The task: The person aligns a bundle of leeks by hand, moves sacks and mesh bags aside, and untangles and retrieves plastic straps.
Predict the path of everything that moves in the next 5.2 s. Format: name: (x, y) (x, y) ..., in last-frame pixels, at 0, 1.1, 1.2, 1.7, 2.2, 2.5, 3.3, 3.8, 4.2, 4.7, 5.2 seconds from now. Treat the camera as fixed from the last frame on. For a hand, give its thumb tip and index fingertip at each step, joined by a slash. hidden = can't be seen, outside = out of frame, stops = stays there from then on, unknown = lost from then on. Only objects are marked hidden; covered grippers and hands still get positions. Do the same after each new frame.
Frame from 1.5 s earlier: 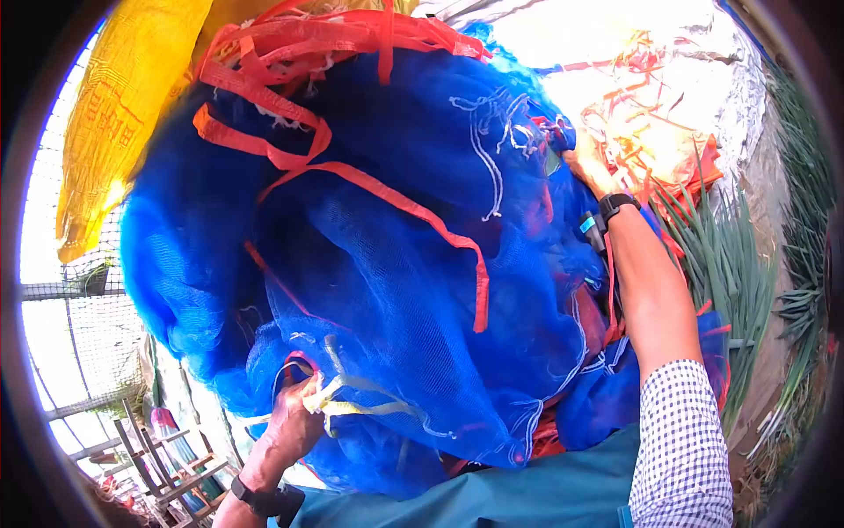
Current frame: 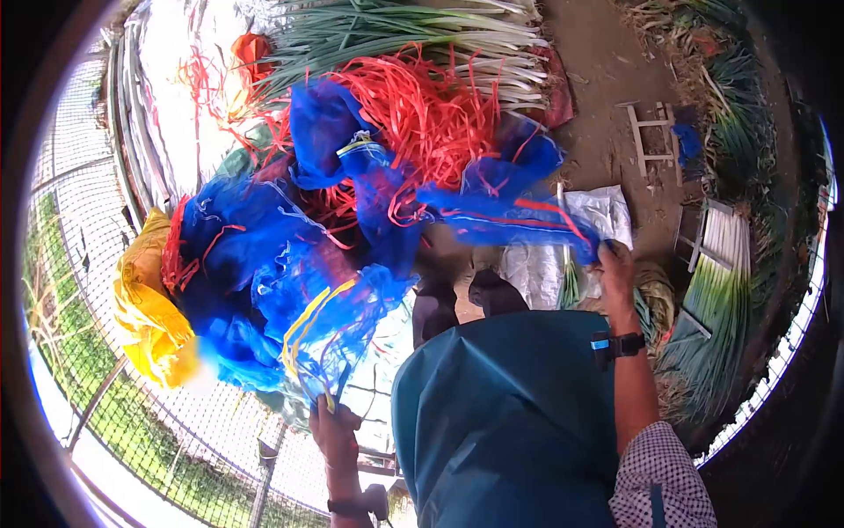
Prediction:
blue mesh bag with yellow drawstring: (340, 330) (561, 252) (608, 232) (620, 162) (620, 162) (620, 162) (620, 162) (620, 162) (620, 162) (620, 162) hidden
blue mesh bag with red drawstring: (514, 220) hidden hidden (619, 210) stops
red plastic strap: hidden hidden hidden (515, 325) (593, 329) (611, 348) (585, 384) (703, 333) (715, 309) (733, 272) (742, 275)
pale plastic strap: hidden hidden hidden hidden (542, 331) (542, 309) (700, 245) (727, 247) hidden hidden hidden
left hand: (332, 401)/(334, 397) (430, 369)/(420, 342) (394, 368)/(377, 338) (511, 371)/(506, 362) (532, 404)/(544, 395) (502, 351)/(505, 341) (724, 254)/(725, 245) (707, 331)/(696, 336) (744, 259)/(743, 266) (744, 284)/(741, 289) (742, 274)/(738, 277)
right hand: (601, 248)/(600, 244) (679, 297)/(677, 291) (715, 287)/(712, 283) (601, 306)/(594, 308) (605, 347)/(594, 345) (608, 380)/(601, 376) (578, 434)/(575, 431) (700, 339)/(700, 333) (684, 353)/(679, 356) (716, 322)/(709, 320) (748, 279)/(746, 276)

